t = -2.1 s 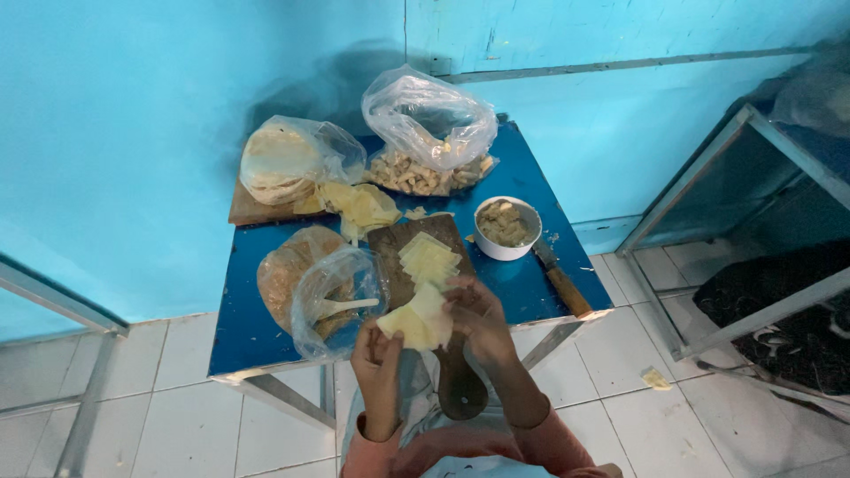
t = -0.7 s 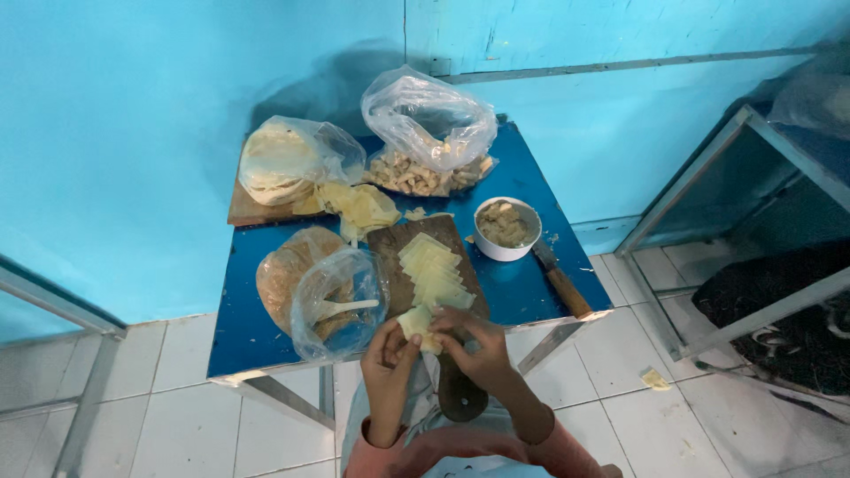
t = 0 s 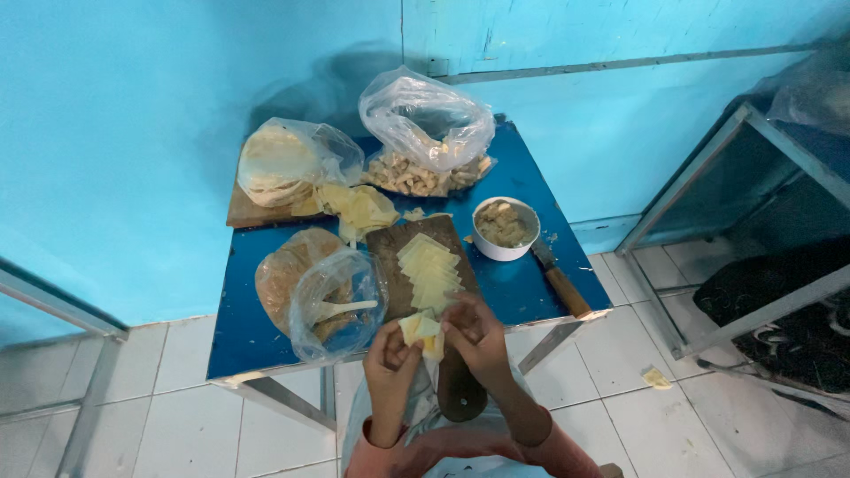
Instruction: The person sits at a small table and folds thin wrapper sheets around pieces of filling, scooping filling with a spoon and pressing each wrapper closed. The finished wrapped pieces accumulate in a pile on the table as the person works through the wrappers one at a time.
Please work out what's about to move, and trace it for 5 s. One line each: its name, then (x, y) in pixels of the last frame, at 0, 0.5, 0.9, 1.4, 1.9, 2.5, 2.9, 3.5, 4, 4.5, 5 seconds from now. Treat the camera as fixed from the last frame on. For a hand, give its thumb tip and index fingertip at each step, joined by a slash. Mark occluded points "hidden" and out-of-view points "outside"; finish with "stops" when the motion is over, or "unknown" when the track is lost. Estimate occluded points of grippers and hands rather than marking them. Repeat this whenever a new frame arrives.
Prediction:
stack of yellow wrapper sheets: (417, 331) (411, 337) (396, 336) (397, 337) (411, 251) (382, 243) stops
thin yellow wrapper sheet: (432, 328) (442, 326) (436, 300) (438, 309) (446, 308) stops
left hand: (419, 343)/(407, 321) (407, 341)/(397, 326) (389, 338)/(377, 326) (389, 339)/(379, 327) (396, 337)/(384, 318) (409, 340)/(406, 326) (413, 341)/(411, 330) (409, 341)/(407, 329) stops
right hand: (446, 326)/(450, 297) (443, 332)/(455, 287) (454, 306)/(455, 287) (449, 327)/(448, 312) (416, 260)/(418, 205) (507, 266)/(511, 221) (523, 259)/(519, 247) (524, 266)/(509, 252) (503, 268)/(496, 242) (516, 271)/(500, 251) (508, 273)/(513, 244)

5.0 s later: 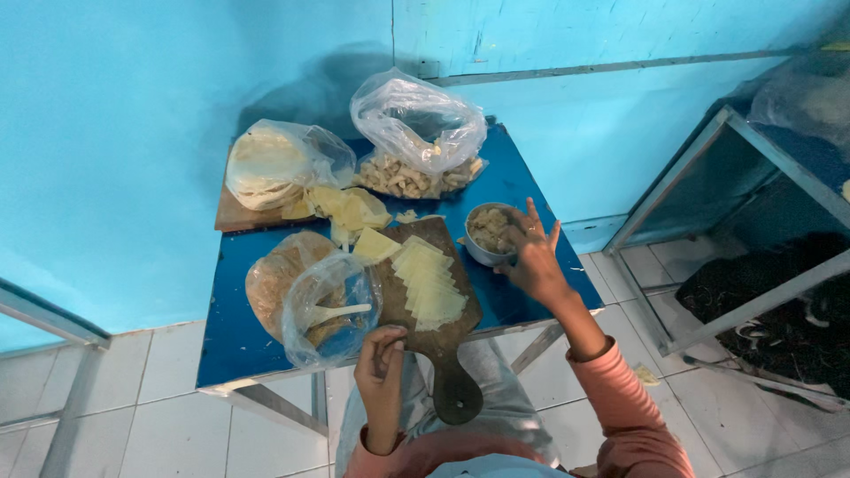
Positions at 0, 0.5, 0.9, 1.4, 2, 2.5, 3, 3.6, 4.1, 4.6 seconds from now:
left hand: (400, 345)/(397, 333) (403, 345)/(401, 333) (404, 345)/(400, 333) (403, 345)/(401, 334) (427, 334)/(423, 318) (434, 333)/(428, 312) stops
right hand: (500, 274)/(504, 245) (501, 270)/(492, 253) (504, 271)/(506, 236) (510, 277)/(500, 256) (495, 277)/(504, 230) (451, 313)/(433, 287) (445, 314)/(439, 292) (455, 316)/(426, 296) (446, 296)/(435, 283) (445, 288)/(439, 275)

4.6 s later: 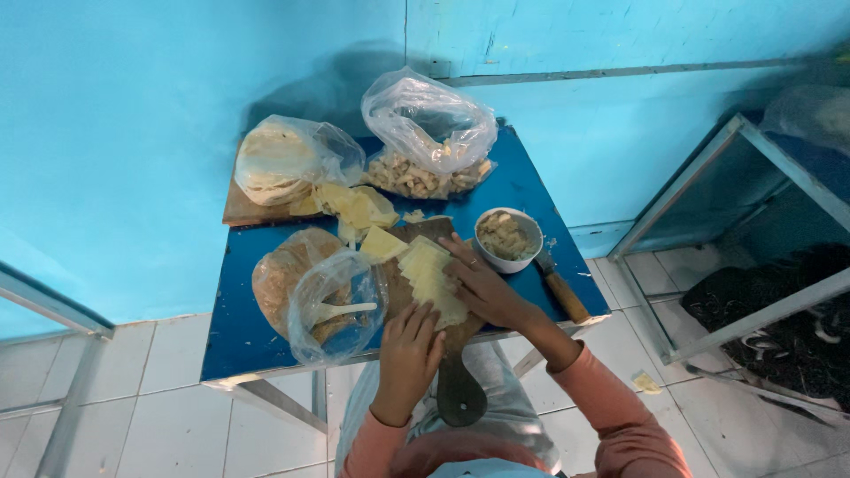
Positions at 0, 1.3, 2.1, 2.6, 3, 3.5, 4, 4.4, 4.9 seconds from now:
left hand: (441, 334)/(436, 313) (442, 324)/(429, 299) (438, 312)/(429, 285) (434, 309)/(428, 286) (434, 309)/(428, 286) (431, 303)/(426, 282) stops
right hand: (450, 289)/(444, 276) (447, 301)/(432, 284) (446, 288)/(433, 274) (452, 291)/(447, 267) (447, 291)/(440, 277) (443, 282)/(431, 268) (445, 280)/(438, 260) (444, 276)/(444, 268) (442, 273)/(435, 260)

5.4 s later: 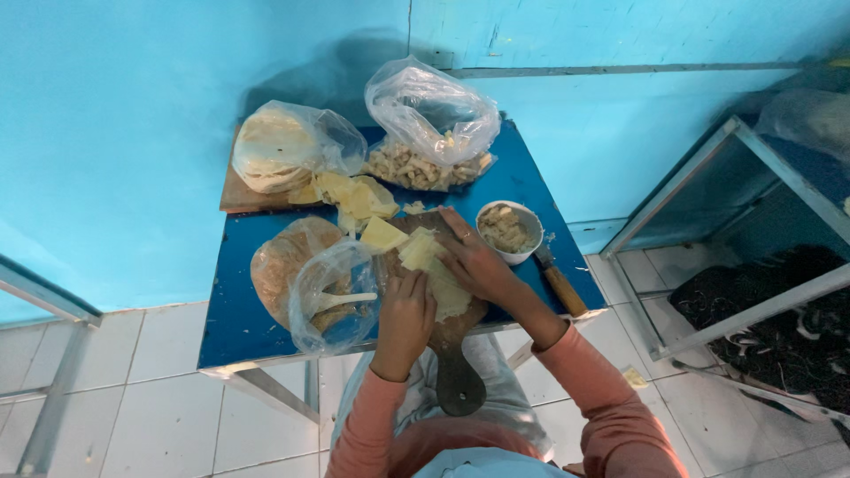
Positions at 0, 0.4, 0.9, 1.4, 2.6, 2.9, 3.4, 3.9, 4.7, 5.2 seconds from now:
right hand: (441, 259)/(435, 239) (444, 258)/(441, 240) (442, 249)/(428, 228) (449, 256)/(427, 237) (445, 250)/(422, 238) (454, 239)/(429, 221) (461, 247)/(439, 234) (445, 244)/(417, 225) (460, 282)/(434, 274) (446, 243)/(421, 230)

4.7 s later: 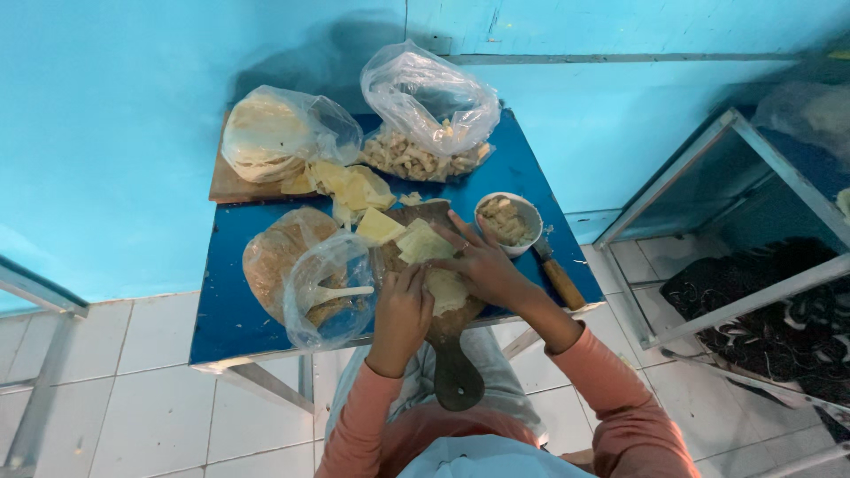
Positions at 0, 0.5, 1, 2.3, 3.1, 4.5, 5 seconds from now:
white plastic spoon: (335, 292) (335, 292) (335, 292) (354, 277) (352, 273) (465, 288) (463, 293)
left hand: (426, 290)/(424, 267) (426, 288)/(424, 267) (427, 289)/(424, 268) (301, 219)/(291, 210) (288, 201)/(286, 195) (419, 310)/(417, 300) (417, 305)/(415, 297)
right hand: (457, 274)/(431, 266) (442, 234)/(417, 221) (438, 232)/(419, 218) (369, 270)/(371, 257) (371, 272)/(371, 264) (496, 290)/(510, 282) (493, 301)/(502, 301)

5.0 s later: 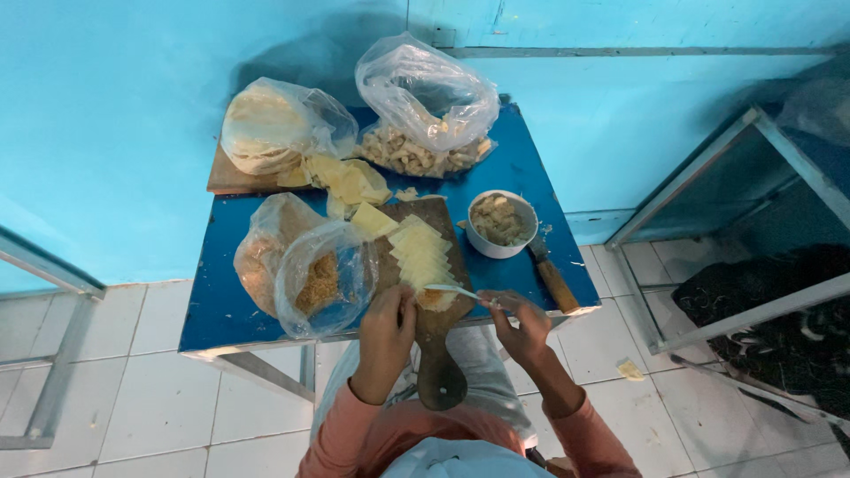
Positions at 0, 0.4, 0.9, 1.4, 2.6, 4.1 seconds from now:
white plastic spoon: (458, 291) (438, 262) (350, 287) stops
right hand: (489, 301)/(497, 300) (469, 266)/(489, 251) (464, 287)/(476, 253) (451, 292)/(464, 266) (437, 304)/(453, 260) (435, 295)/(429, 258)

